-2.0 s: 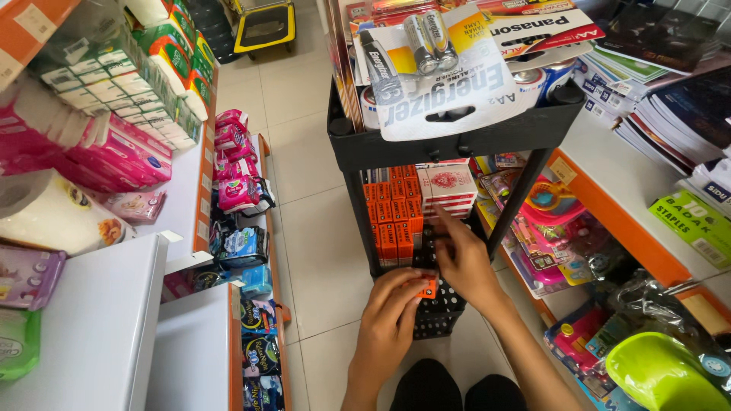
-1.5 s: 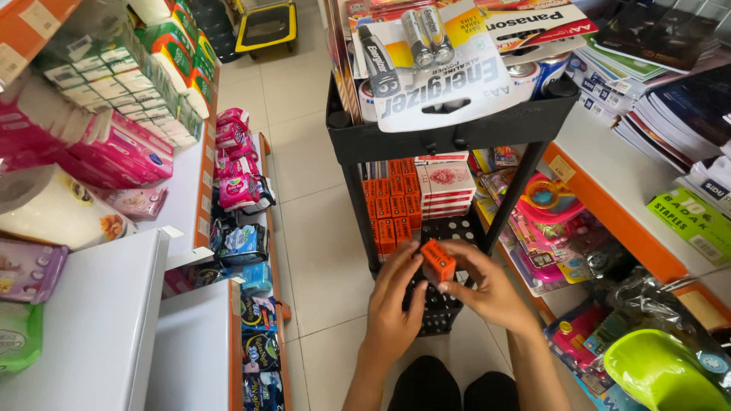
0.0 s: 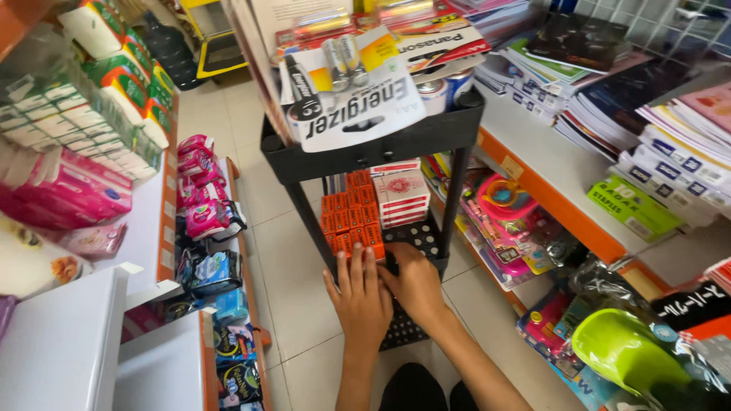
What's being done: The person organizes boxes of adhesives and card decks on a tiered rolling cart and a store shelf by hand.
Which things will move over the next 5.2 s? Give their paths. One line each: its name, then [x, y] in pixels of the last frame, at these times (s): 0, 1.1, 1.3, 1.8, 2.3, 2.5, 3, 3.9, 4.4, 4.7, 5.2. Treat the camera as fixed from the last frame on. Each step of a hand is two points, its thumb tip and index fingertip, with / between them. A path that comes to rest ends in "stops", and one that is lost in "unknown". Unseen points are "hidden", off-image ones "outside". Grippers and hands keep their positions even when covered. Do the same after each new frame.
small orange glue box: hidden outside outside outside outside outside outside outside [455, 267] [409, 245] [395, 227]
small orange glue box: hidden outside outside outside outside outside outside [600, 304] [415, 297] [397, 297] [390, 288]
left hand: [379, 280]/[370, 250] outside outside outside outside outside outside [569, 301]/[600, 285] [400, 309]/[419, 294] [394, 318]/[402, 304] [386, 315]/[395, 301]
right hand: [377, 266]/[383, 248] outside outside outside outside outside outside outside [461, 280]/[481, 262] [407, 257]/[426, 246] [391, 237]/[408, 233]

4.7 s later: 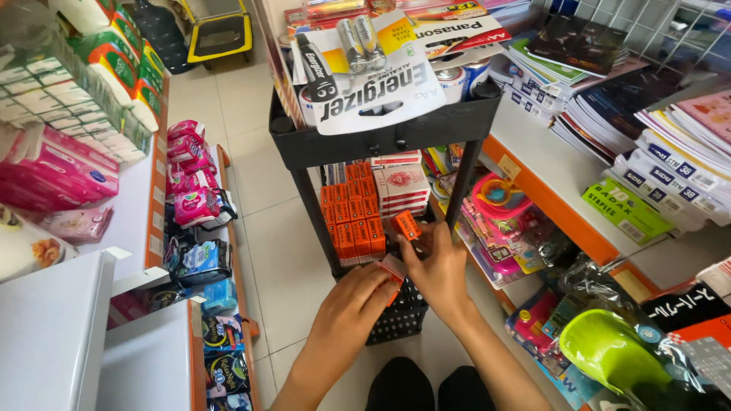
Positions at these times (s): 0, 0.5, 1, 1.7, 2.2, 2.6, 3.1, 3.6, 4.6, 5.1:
small orange glue box: [404, 227] [393, 212] [384, 205] stops
small orange glue box: [392, 276] [386, 269] [390, 283] [409, 236] [392, 232] stops
left hand: [388, 297]/[396, 283] [380, 294]/[389, 280] [384, 286]/[395, 273] [394, 245]/[413, 220] [395, 240]/[395, 213] [390, 238]/[392, 217] [389, 236]/[391, 214] [403, 236]/[399, 210] outside outside
right hand: [402, 240]/[420, 230] [386, 222]/[402, 218] [391, 224]/[391, 221] [400, 252]/[406, 222] [387, 251]/[396, 227] [387, 251]/[392, 233] [379, 257]/[388, 214] [400, 265]/[413, 220] outside outside

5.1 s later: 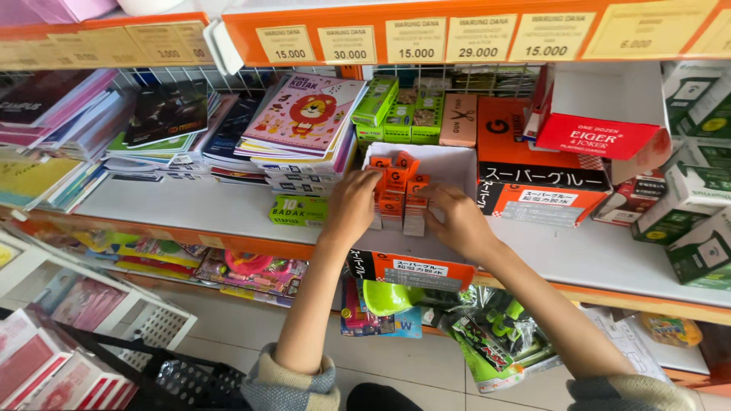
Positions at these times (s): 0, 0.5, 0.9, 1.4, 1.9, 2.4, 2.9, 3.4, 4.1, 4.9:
small orange glue box: [416, 205] [411, 210] [410, 209] [410, 203] [404, 209] [326, 295] outside outside outside outside
small orange glue box: [392, 210] [389, 207] [386, 205] [379, 209] [349, 230] outside outside outside outside outside
left hand: [371, 194]/[383, 175] [370, 197]/[379, 184] [370, 196]/[376, 191] [362, 213]/[371, 200] [338, 242]/[347, 221] outside outside outside outside outside
right hand: [422, 211]/[419, 194] [403, 211]/[392, 188] [401, 214]/[396, 195] [403, 219]/[397, 201] [414, 225]/[406, 202] [345, 316]/[357, 289] outside outside outside outside

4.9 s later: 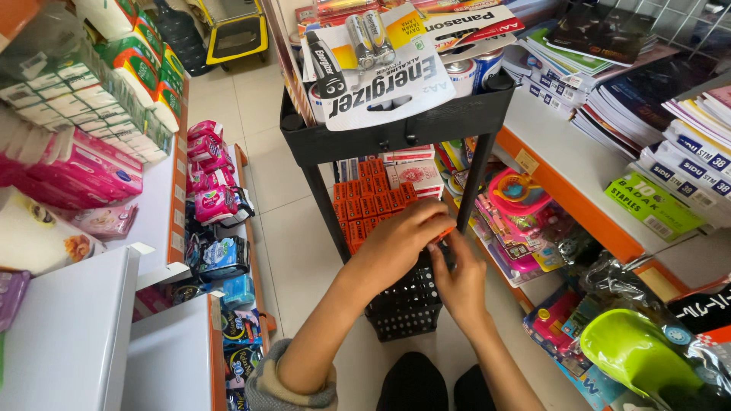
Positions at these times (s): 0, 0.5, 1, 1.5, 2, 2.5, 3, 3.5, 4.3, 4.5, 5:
open super glue display carton: [702, 314] [702, 314] [702, 314] [702, 314] [702, 314] [702, 314] [702, 314] outside outside stops
small orange glue box: [441, 233] [422, 225] [415, 216] [421, 224] stops
left hand: [422, 232]/[449, 227] [422, 228]/[435, 205] [422, 226]/[408, 195] [422, 227]/[406, 198] [541, 272]/[547, 233] outside outside outside outside outside outside
right hand: [430, 246]/[439, 226] [417, 245]/[424, 227] [399, 249]/[416, 193] [408, 257]/[438, 204] [563, 293]/[559, 287] outside outside outside outside outside outside

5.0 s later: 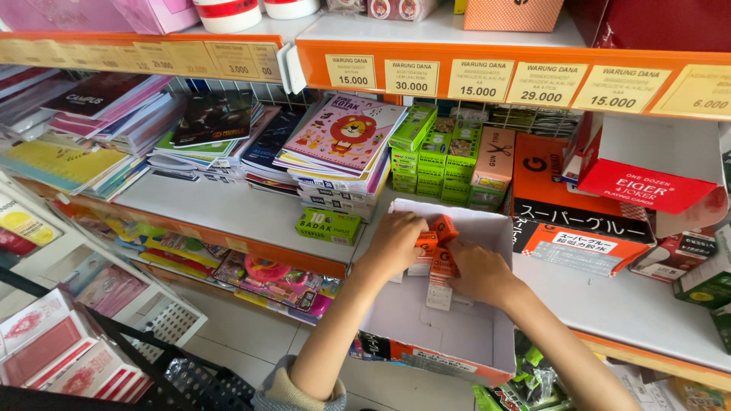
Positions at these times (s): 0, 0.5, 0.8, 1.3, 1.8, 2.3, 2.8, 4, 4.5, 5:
small orange glue box: [441, 277] [441, 270] [445, 265] [464, 311] outside outside outside hidden hidden hidden
small orange glue box: [424, 251] [411, 296] [401, 284] [410, 253] outside outside outside outside outside outside
left hand: [420, 254]/[424, 232] [411, 301]/[402, 281] [401, 295]/[387, 279] [405, 266]/[393, 249] outside outside outside outside outside outside
right hand: [451, 284]/[451, 250] [447, 269]/[450, 246] [455, 261]/[452, 242] [488, 312]/[509, 291] [329, 373]/[344, 334] outside outside outside outside outside

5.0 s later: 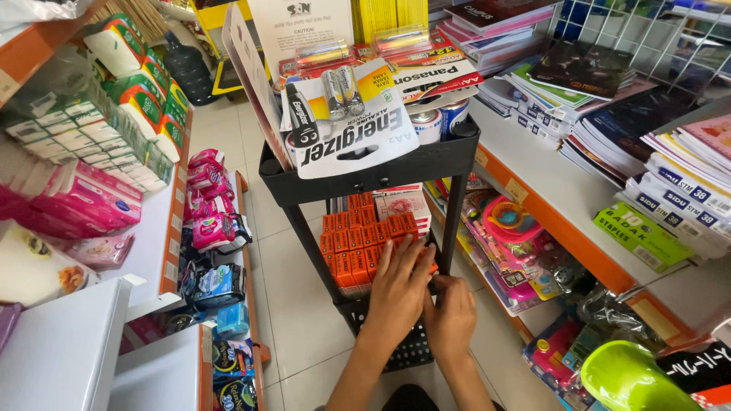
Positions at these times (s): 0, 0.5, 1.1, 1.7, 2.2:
black tiered rolling cart: [371, 174] [371, 174] [333, 169] [348, 141] [366, 126]
left hand: [425, 276]/[434, 250] [390, 309]/[327, 308] [350, 300]/[302, 284] [296, 252]/[277, 233] [284, 215]/[302, 214]
right hand: [428, 286]/[437, 281] [440, 297]/[433, 296] [412, 309]/[407, 306] [349, 314]/[350, 313] [313, 295]/[315, 291]

